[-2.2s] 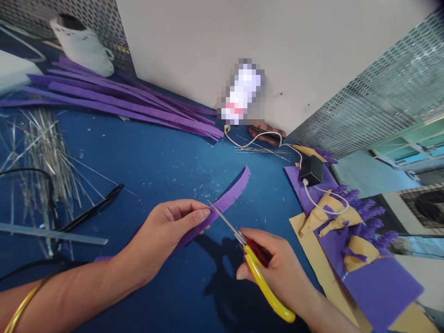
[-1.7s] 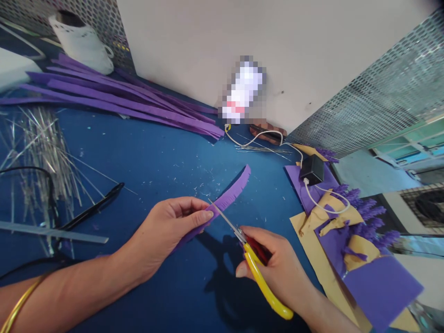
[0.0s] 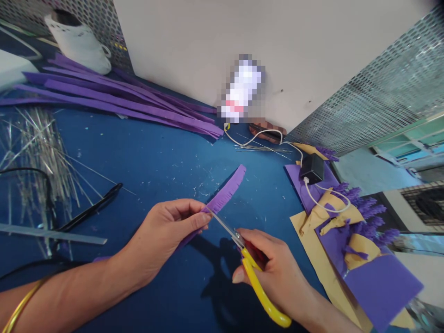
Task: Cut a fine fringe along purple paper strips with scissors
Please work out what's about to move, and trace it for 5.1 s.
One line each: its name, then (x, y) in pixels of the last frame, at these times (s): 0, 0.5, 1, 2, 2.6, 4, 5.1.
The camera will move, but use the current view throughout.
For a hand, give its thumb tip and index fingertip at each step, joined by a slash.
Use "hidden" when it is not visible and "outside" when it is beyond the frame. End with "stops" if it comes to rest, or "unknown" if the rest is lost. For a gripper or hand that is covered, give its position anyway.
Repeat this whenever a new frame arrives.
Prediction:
left hand: (217, 216)/(213, 220) (218, 214)/(213, 220) (218, 218)/(215, 226) (222, 217)/(214, 227) (217, 216)/(213, 220) (217, 215)/(215, 223) (197, 195)/(199, 197)
right hand: (225, 271)/(228, 240) (226, 268)/(229, 240) (226, 270)/(228, 239) (236, 284)/(236, 266) (231, 274)/(231, 236) (227, 269)/(230, 240) (225, 273)/(230, 247)

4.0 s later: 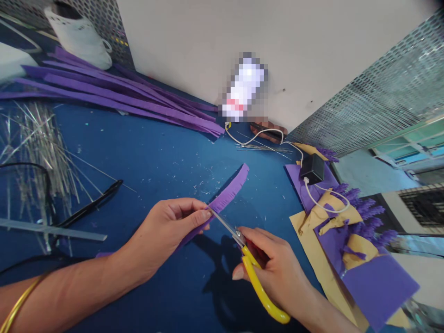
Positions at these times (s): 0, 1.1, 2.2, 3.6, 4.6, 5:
left hand: (217, 213)/(215, 221) (197, 193)/(200, 195) (216, 209)/(212, 214) (216, 213)/(213, 221) stops

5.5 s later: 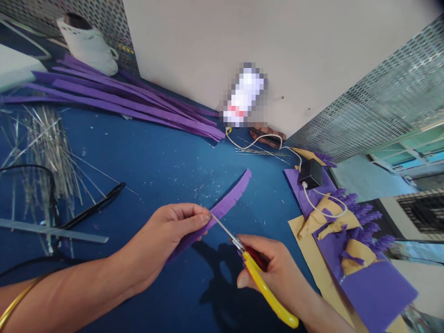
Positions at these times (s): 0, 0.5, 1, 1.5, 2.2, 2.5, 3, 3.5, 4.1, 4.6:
right hand: (224, 278)/(240, 270) (225, 274)/(232, 259) (228, 279)/(230, 240) (227, 271)/(230, 241) (227, 270)/(228, 244) (226, 271)/(228, 245) (224, 276)/(231, 260) (226, 282)/(238, 269) (226, 278)/(230, 238) (226, 272)/(229, 240)

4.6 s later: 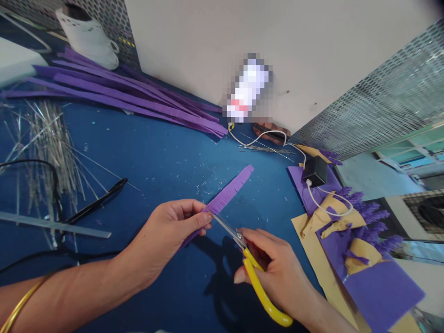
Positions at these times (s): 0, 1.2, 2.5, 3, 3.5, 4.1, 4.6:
right hand: (228, 269)/(231, 238) (228, 268)/(230, 243) (230, 277)/(245, 266) (228, 272)/(232, 242) (231, 270)/(233, 235) (232, 267)/(232, 243) (230, 269)/(231, 242)

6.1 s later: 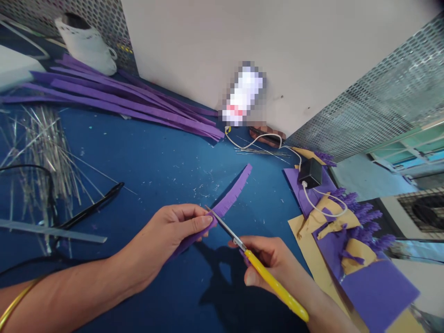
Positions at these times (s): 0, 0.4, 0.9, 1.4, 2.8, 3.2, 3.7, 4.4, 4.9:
right hand: (235, 283)/(234, 271) (224, 277)/(232, 259) (225, 269)/(233, 256) (224, 278)/(228, 237) (223, 275)/(227, 239) (223, 274)/(229, 258) (222, 277)/(230, 259) (224, 278)/(231, 259) (226, 276)/(229, 238)

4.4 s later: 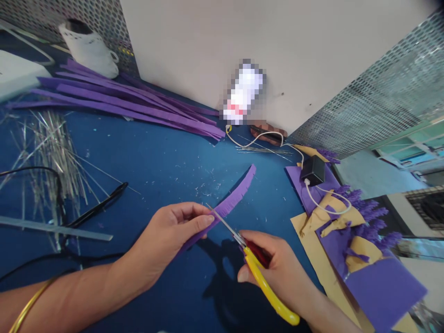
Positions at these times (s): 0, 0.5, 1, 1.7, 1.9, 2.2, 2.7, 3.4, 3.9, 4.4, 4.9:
purple paper strip: (217, 213) (215, 209) (215, 209) (215, 209) (216, 211) (216, 212) (215, 210) (217, 211) (216, 211) (219, 208) (218, 187)
yellow-handled scissors: (249, 253) (248, 253) (247, 254) (246, 254) (245, 254) (246, 255) (246, 254) (246, 254) (248, 253) (245, 247) (253, 234)
left hand: (219, 215)/(216, 218) (218, 215)/(215, 222) (215, 215)/(213, 223) (214, 215)/(213, 221) (215, 219)/(215, 225) (216, 220)/(214, 228) (215, 217)/(216, 223) (217, 220)/(215, 228) (220, 221)/(215, 229) (219, 217)/(215, 218) (226, 191)/(224, 184)
right hand: (226, 274)/(234, 256) (228, 273)/(231, 235) (227, 275)/(231, 239) (226, 274)/(231, 236) (227, 272)/(229, 238) (230, 270)/(230, 239) (230, 274)/(231, 237) (229, 267)/(230, 236) (229, 271)/(243, 267) (229, 263)/(239, 255) (238, 248)/(250, 246)

